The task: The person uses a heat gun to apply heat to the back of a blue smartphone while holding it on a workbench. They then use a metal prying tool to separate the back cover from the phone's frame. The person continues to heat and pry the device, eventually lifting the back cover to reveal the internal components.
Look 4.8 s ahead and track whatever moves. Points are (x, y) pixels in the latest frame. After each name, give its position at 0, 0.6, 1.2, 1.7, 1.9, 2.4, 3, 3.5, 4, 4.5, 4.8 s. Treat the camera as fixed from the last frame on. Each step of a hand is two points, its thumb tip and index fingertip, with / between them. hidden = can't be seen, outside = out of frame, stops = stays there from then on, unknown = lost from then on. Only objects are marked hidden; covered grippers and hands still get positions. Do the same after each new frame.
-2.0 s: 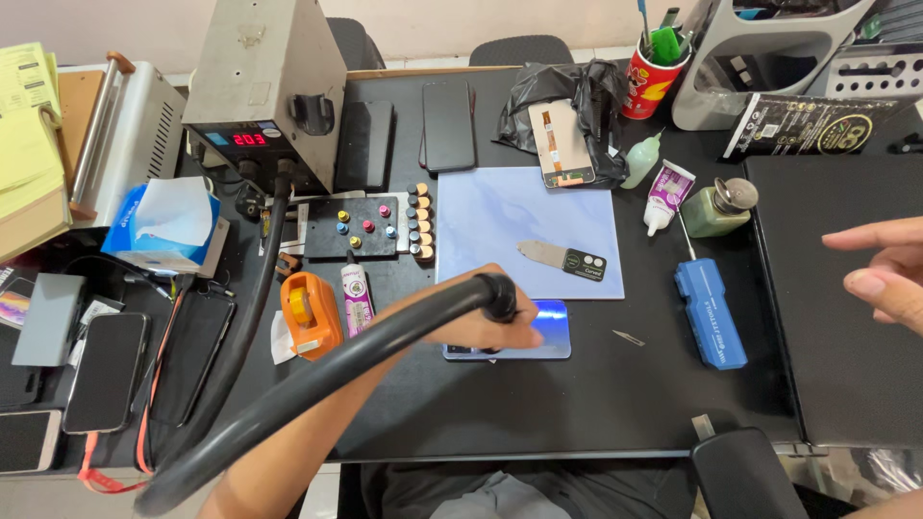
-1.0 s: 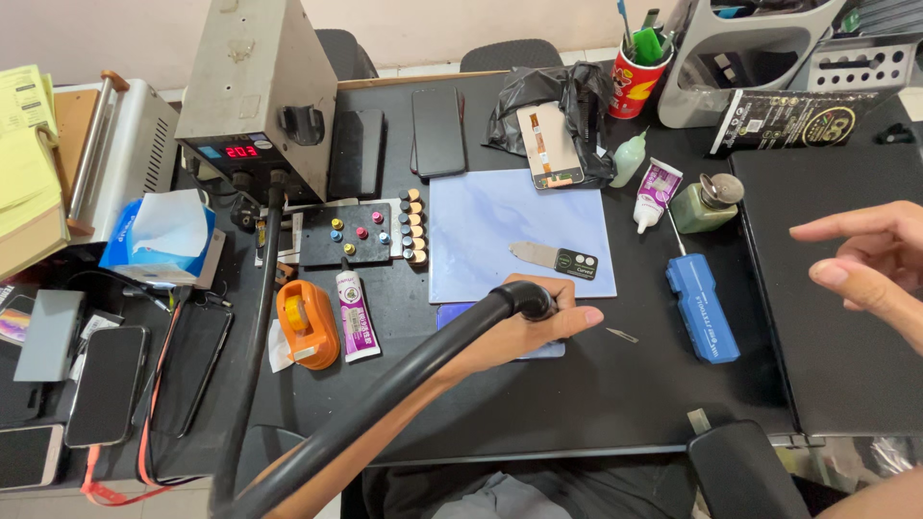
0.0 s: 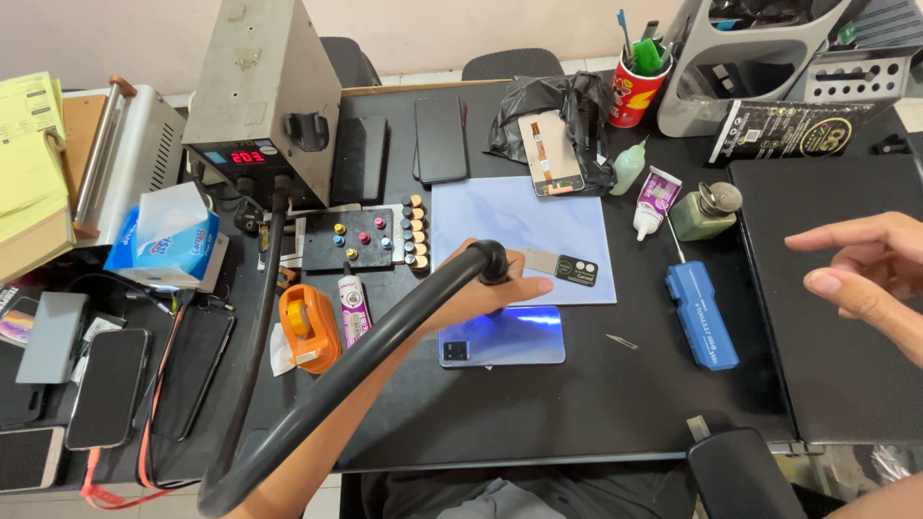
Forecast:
black hot air gun with hose: (492, 270) (467, 257) (495, 271) (520, 286) (525, 296) (535, 310) (504, 315) (458, 320) (400, 269) (461, 262) (507, 260)
left hand: (549, 286)/(491, 295) (513, 286)/(459, 291) (550, 265)/(505, 294) (565, 278)/(532, 308) (582, 298)/(542, 326) (603, 331)/(543, 351) (547, 375)/(490, 361) (485, 381)/(434, 350) (437, 222)/(416, 272) (496, 228)/(483, 271) (551, 235)/(522, 281)

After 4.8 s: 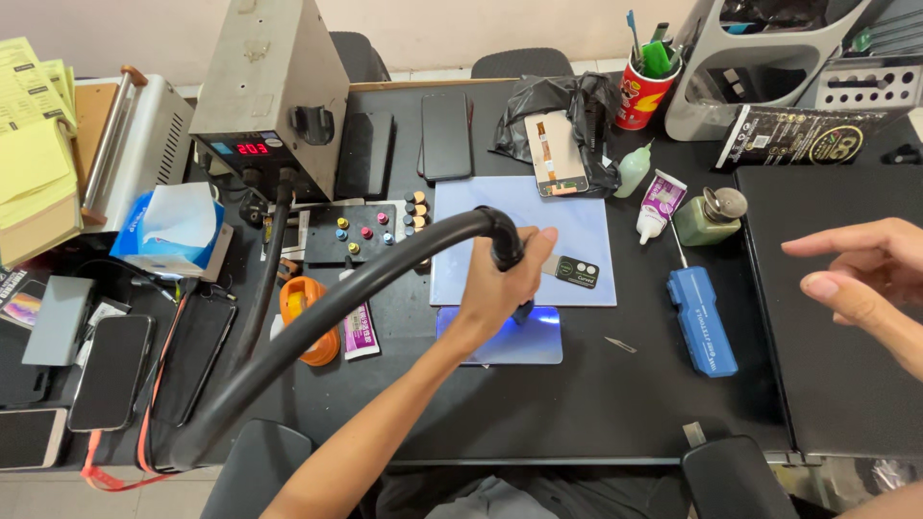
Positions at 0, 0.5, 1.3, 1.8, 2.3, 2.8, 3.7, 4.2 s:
black hot air gun with hose: (509, 257) (578, 261) (513, 297) (549, 282) (549, 258) (468, 264) (401, 311) (427, 322)
left hand: (554, 233)/(523, 278) (625, 254)/(580, 289) (577, 281)/(530, 322) (603, 274)/(560, 307) (597, 247)/(552, 276) (516, 245)/(482, 282) (446, 282)/(422, 324) (477, 302)/(445, 345)
right hand: (810, 282)/(804, 252) (800, 284)/(792, 253) (822, 283)/(809, 245) (816, 282)/(802, 246) (811, 285)/(798, 250) (795, 279)/(788, 249) (786, 278)/(787, 251) (784, 276)/(783, 249)

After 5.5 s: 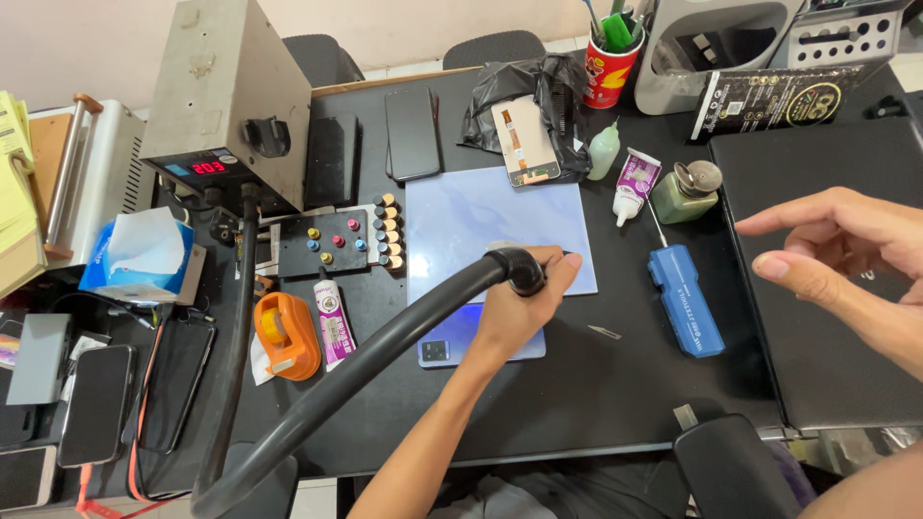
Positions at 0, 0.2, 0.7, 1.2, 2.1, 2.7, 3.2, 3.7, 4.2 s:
black hot air gun with hose: (525, 274) (514, 263) (460, 267) (390, 280) (365, 312) (400, 338) (481, 320) (513, 279) (495, 257)
metal prying tool with black handle: (517, 273) (517, 273) (517, 273) (517, 273) (505, 264) (524, 263) (576, 242) (571, 259) (579, 256)
left hand: (578, 258)/(538, 293) (565, 247)/(523, 281) (510, 249)/(474, 287) (437, 254)/(408, 297) (416, 285)/(388, 331) (456, 313)/(420, 355) (537, 299)/(497, 337) (565, 261)/(525, 297) (544, 238)/(513, 278)
right hand: (761, 267)/(749, 234) (760, 268)/(748, 235) (755, 269)/(742, 236) (746, 270)/(736, 240) (529, 276)/(534, 239) (552, 289)/(558, 253) (608, 238)/(615, 232) (585, 250)/(596, 249) (587, 254)/(604, 252)

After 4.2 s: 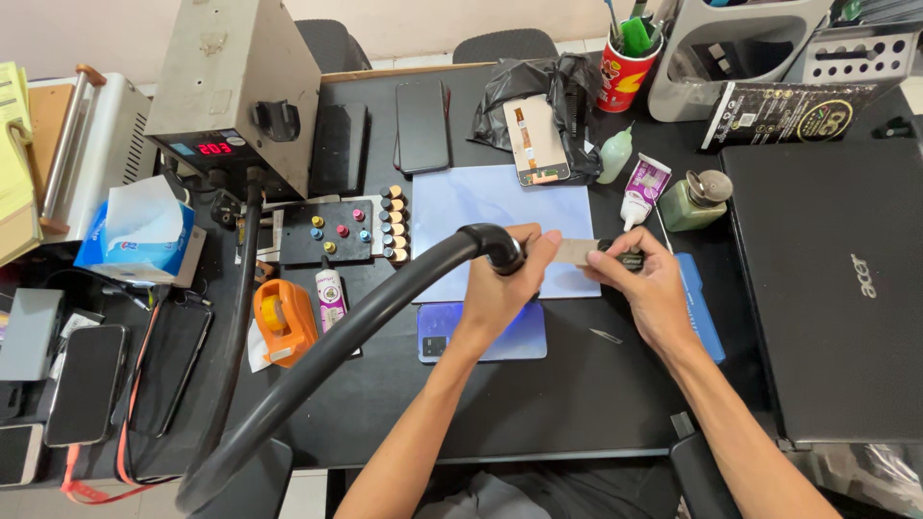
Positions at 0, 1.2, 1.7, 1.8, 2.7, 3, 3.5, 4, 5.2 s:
black hot air gun with hose: (505, 254) (419, 309) (492, 291) (498, 284) (508, 259) (480, 276) (459, 312) (514, 293) (507, 288)
metal prying tool with black handle: (596, 255) (608, 305) (589, 333) (587, 332) (586, 333) (586, 336) stops
left hand: (556, 236)/(523, 275) (473, 280)/(448, 327) (544, 272)/(508, 314) (551, 265)/(517, 306) (561, 243)/(524, 280) (534, 258)/(494, 297) (513, 291)/(480, 334) (568, 280)/(527, 317) (562, 270)/(522, 309)
right hand: (595, 255)/(611, 254) (627, 316)/(626, 285) (581, 341)/(587, 308) (579, 345)/(583, 309) (574, 348)/(578, 312) (571, 348)/(578, 310) (558, 368)/(575, 313) (574, 353)/(573, 316) (540, 369)/(579, 326)

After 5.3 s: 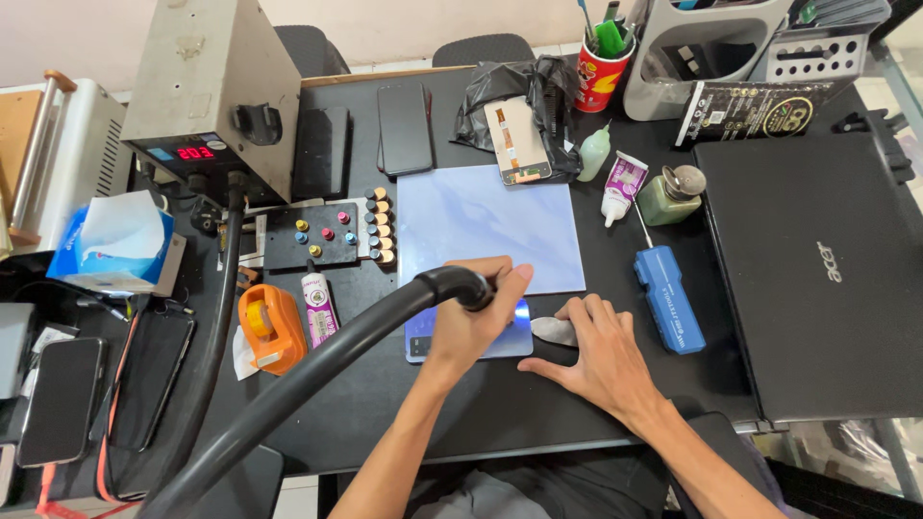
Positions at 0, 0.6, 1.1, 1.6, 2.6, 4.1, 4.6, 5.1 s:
black hot air gun with hose: (475, 291) (458, 318) (511, 293) (464, 281) (454, 312) (383, 321) (372, 334) (376, 331)
metal prying tool with black handle: (564, 333) (563, 335) (563, 336) (561, 336) (569, 341) (556, 347) stops
left hand: (527, 269)/(491, 311) (512, 300)/(476, 342) (567, 282)/(526, 316) (517, 256)/(488, 302) (508, 295)/(476, 338) (421, 284)/(398, 335) (404, 294)/(383, 347) (411, 292)/(389, 345)
right hand: (523, 370)/(563, 323) (524, 371)/(560, 318) (522, 364)/(560, 324) (520, 364)/(556, 327) (585, 304)/(590, 305) (542, 360)/(555, 325) (519, 364)/(552, 335) (520, 364)/(542, 335)

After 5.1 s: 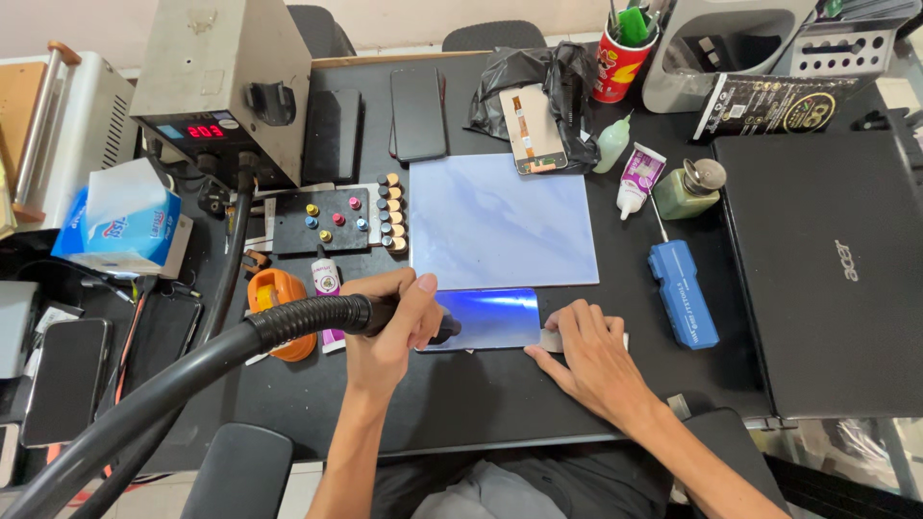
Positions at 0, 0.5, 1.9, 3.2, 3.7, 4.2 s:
black hot air gun with hose: (392, 317) (323, 321) (317, 321) (517, 261) (488, 267) (480, 277)
metal prying tool with black handle: (574, 342) (573, 334) (573, 334) (587, 312) (578, 317) (567, 319)
blue smartphone: (477, 320) (474, 324) (491, 369) (504, 372) stops
left hand: (429, 278)/(406, 332) (347, 275)/(330, 330) (340, 273)/(323, 331) (572, 247)/(529, 281) (543, 252)/(502, 289) (538, 257)/(494, 298)
right hand: (530, 355)/(553, 326) (452, 397)/(445, 324) (490, 453)/(473, 378) (578, 331)/(585, 297) (575, 334)/(577, 299) (525, 376)/(563, 294)

